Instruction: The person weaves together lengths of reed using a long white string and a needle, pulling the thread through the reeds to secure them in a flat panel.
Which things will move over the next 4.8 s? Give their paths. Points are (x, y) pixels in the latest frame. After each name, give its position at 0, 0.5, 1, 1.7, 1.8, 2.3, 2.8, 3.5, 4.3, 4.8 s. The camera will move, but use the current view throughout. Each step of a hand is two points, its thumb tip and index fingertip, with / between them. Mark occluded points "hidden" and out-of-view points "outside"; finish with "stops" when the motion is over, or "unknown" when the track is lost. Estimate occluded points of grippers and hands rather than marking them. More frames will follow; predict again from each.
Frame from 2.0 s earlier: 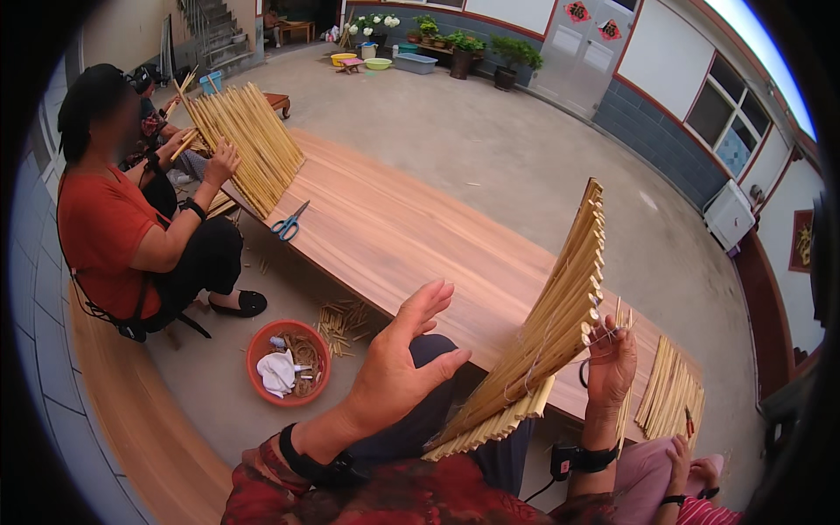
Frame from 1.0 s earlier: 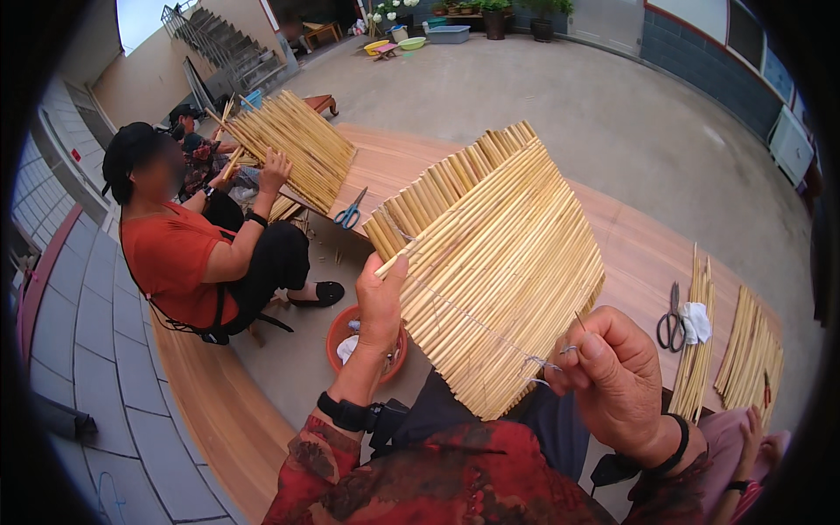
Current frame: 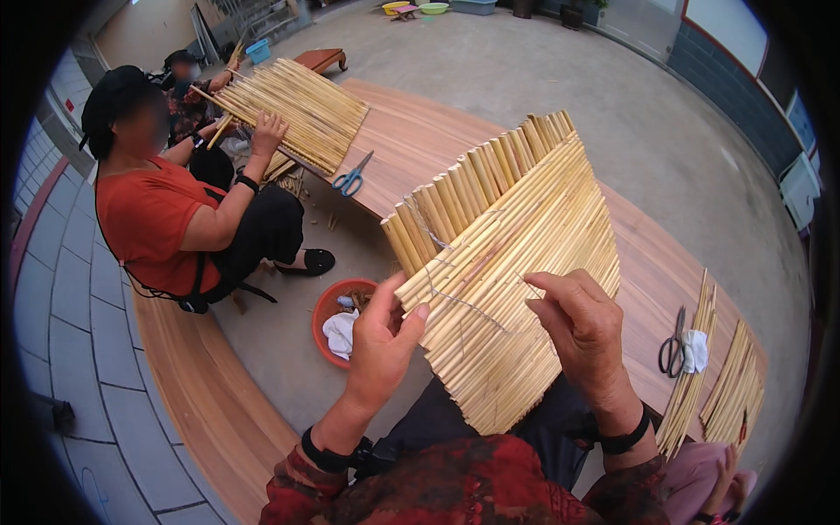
long white string: (475, 310) (434, 288) (431, 291) (433, 293) (433, 296) (433, 292) (427, 286) (430, 298) stops
metal sewing needle: (530, 287) (444, 294) (439, 297) (441, 299) (443, 303) (448, 296) (444, 302) stops
left hand: (424, 307)/(415, 269) (426, 314)/(413, 273) (421, 316)/(409, 276) (424, 320)/(403, 280) (416, 325)/(384, 287) (424, 329)/(425, 313) (435, 318)/(438, 303) (430, 339)/(438, 333) (431, 344)/(436, 334) unknown
right hand: (536, 304)/(537, 284) (467, 306)/(456, 288) (474, 320)/(454, 293) (470, 316)/(455, 295) (470, 318)/(457, 296) (455, 302)/(462, 295) (448, 327)/(453, 311) (461, 318)/(452, 297) (470, 326)/(453, 302) (472, 322)/(455, 301)

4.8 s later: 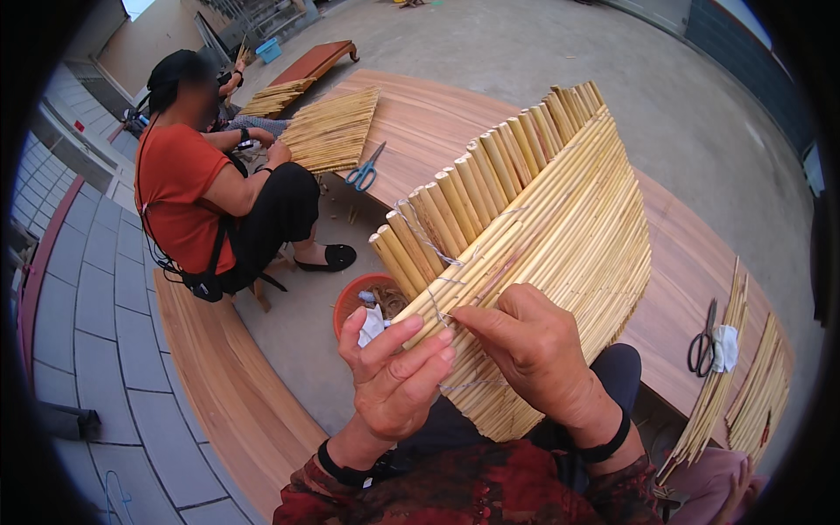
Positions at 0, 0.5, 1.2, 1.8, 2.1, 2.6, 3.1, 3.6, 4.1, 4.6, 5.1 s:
woven reed panel: (525, 257) (525, 258) (528, 259) (532, 258) (535, 261) (531, 277) (533, 289) (533, 289) (530, 279) (528, 278) (527, 272)
long white string: (438, 312) (438, 312) (438, 310) (468, 314) (488, 316) (546, 321) (634, 417) (381, 407) (400, 447) (311, 465) (374, 395)
metal sewing needle: (449, 318) (448, 318) (447, 318) (536, 305) (615, 289) (806, 221) hidden hidden hidden hidden hidden

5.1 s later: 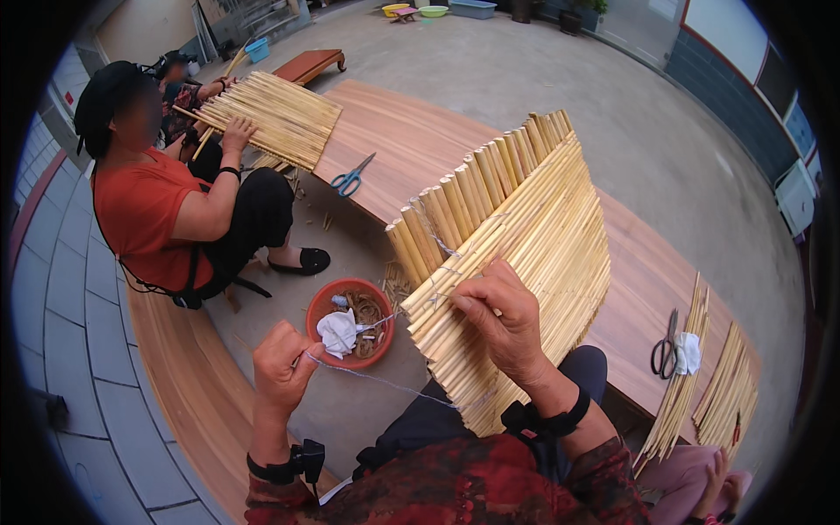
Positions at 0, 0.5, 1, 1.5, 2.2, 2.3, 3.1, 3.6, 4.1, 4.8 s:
long white string: (367, 375) (445, 378) (365, 395) (439, 397) (424, 313) (424, 313) (458, 293) (478, 280) (556, 330) (549, 288)
metal sewing needle: hidden hidden hidden hidden hidden hidden hidden hidden (697, 333) (705, 281)
left hand: (316, 345)/(308, 347) (447, 475)/(438, 461) (295, 398)/(306, 393) (346, 398)/(347, 367) (385, 324)/(395, 311) (386, 324)/(397, 309) (413, 301)/(419, 295) (380, 311)/(374, 273) (431, 318)/(438, 300) (416, 318)/(410, 304)
right hand: (456, 302)/(459, 296) (462, 293)/(461, 288) (479, 294)/(483, 284) (456, 395)/(457, 386) (472, 313)/(471, 295) (471, 313)/(469, 296) (451, 306)/(451, 287) (581, 287)/(585, 287) (698, 326)/(691, 325) (718, 282)/(712, 273)

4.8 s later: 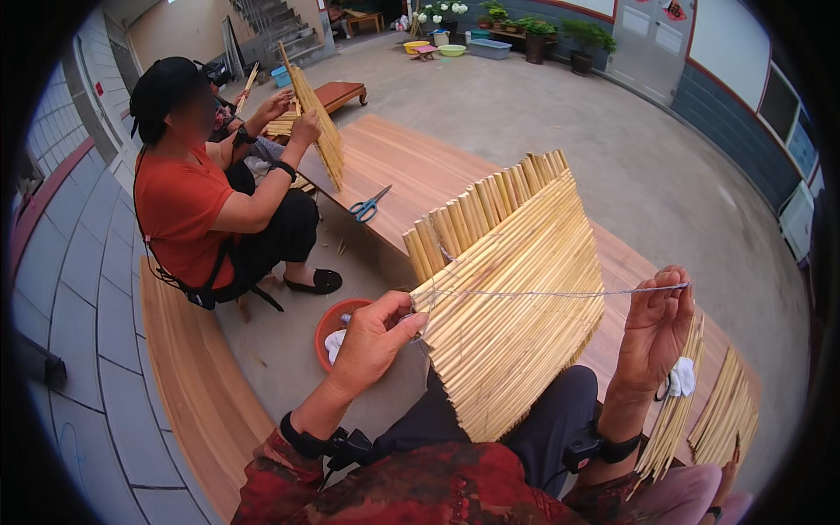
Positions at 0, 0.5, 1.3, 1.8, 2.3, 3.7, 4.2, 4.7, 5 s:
long white string: (532, 293) (522, 297) (438, 315) (440, 306) (500, 307) (436, 294) (436, 294) (441, 302) (445, 305)
metal sewing needle: (675, 286) hidden hidden hidden hidden (443, 303) (442, 302) (452, 312) hidden
left hand: (420, 319)/(416, 308) (402, 339)/(405, 341) (421, 430)/(449, 407) (420, 397)/(439, 376) (405, 340)/(407, 307) (426, 323)/(429, 305) (425, 321)/(428, 310) (423, 320)/(427, 301) (411, 298)/(418, 293)
right hand: (688, 287)/(681, 278) (687, 284)/(680, 277) (488, 331)/(495, 306) (502, 300)/(507, 296) (601, 306)/(605, 306) (464, 319)/(451, 302) (466, 317)/(456, 305) (468, 325)/(463, 311) (466, 331)/(471, 326)

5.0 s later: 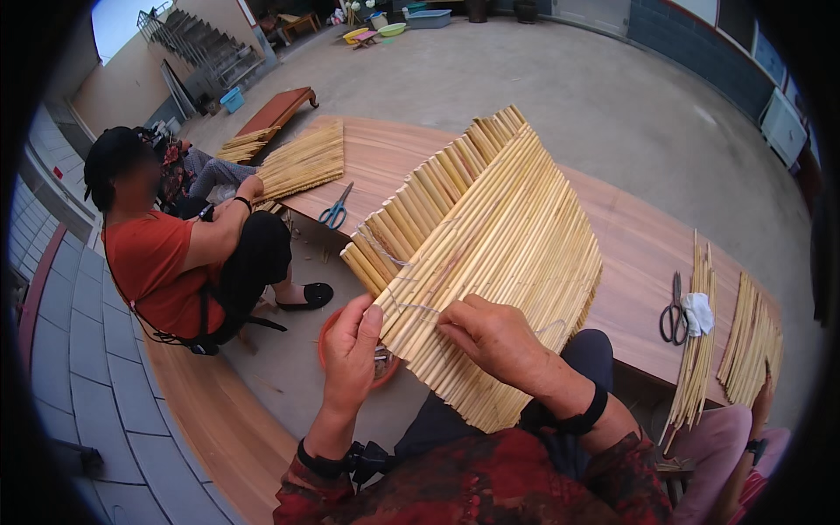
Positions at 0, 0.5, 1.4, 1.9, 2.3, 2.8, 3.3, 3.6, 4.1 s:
long white string: (416, 307) (420, 310) (436, 311) (423, 312) (437, 312) (468, 309) (442, 309) (435, 308) (446, 310)
left hand: (377, 311)/(385, 301) (377, 309)/(382, 308) (415, 345)/(402, 308) (411, 339)/(404, 312) (405, 335)/(400, 306) (406, 321)/(402, 291) (416, 331)/(411, 302) (421, 334)/(415, 304) (374, 304)/(389, 289)
right hand: (445, 331)/(449, 323) (455, 329)/(457, 321) (478, 315)/(480, 312) (456, 331)/(459, 325) (483, 316)/(486, 311) (528, 313)/(529, 311) (486, 335)/(490, 330) (467, 339)/(471, 334) (492, 308)/(494, 302)

